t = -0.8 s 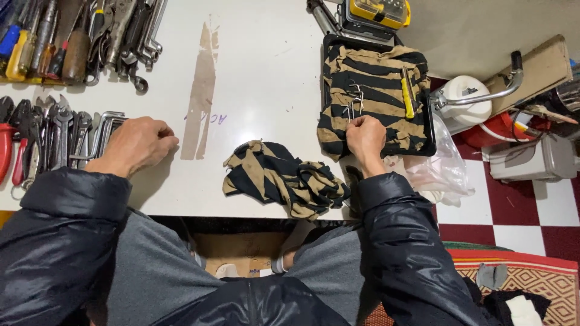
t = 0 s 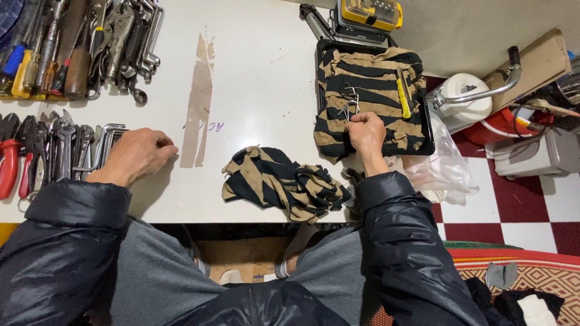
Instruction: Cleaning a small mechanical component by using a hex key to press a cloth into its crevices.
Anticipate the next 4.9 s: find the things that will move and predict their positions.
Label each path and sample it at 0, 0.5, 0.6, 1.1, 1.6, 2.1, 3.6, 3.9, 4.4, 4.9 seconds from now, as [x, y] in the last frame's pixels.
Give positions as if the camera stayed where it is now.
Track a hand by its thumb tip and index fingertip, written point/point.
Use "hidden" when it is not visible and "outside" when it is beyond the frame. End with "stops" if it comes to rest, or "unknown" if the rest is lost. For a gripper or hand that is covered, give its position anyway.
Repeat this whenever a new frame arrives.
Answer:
small silver hex key: [353, 112] [363, 103] [366, 103] [265, 142] [251, 152] [239, 141] [248, 155] [245, 156] [247, 159] [250, 163]
crumpled black and tan striped rag: [285, 184] [285, 184] [285, 184] [285, 184] [285, 184] [295, 178] [303, 175] [295, 172] [297, 180] [296, 181]
left hand: [175, 147]/[169, 151] [173, 150]/[170, 148] [174, 146]/[172, 144] [240, 136]/[247, 134] [238, 154]/[241, 153] [225, 147]/[229, 147] [233, 159]/[239, 159] [236, 159]/[242, 160] [247, 157]/[248, 158] [242, 160]/[246, 165]
right hand: [348, 125]/[352, 122] [369, 116]/[365, 105] [368, 115]/[366, 102] [282, 146]/[270, 129] [255, 169]/[259, 155] [269, 163]/[270, 153] [271, 154]/[262, 144] [263, 153]/[258, 141] [261, 158]/[262, 148] [259, 170]/[253, 152]

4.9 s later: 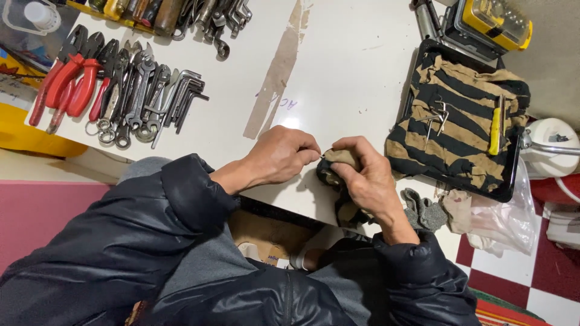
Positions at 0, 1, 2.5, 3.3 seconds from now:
left hand: [316, 150]/[317, 156] [310, 146]/[312, 150] [330, 143]/[337, 143] [328, 173]/[329, 171]
right hand: [330, 166]/[330, 145] [349, 153]/[354, 137] [341, 148]/[344, 143] [339, 155]/[340, 144]

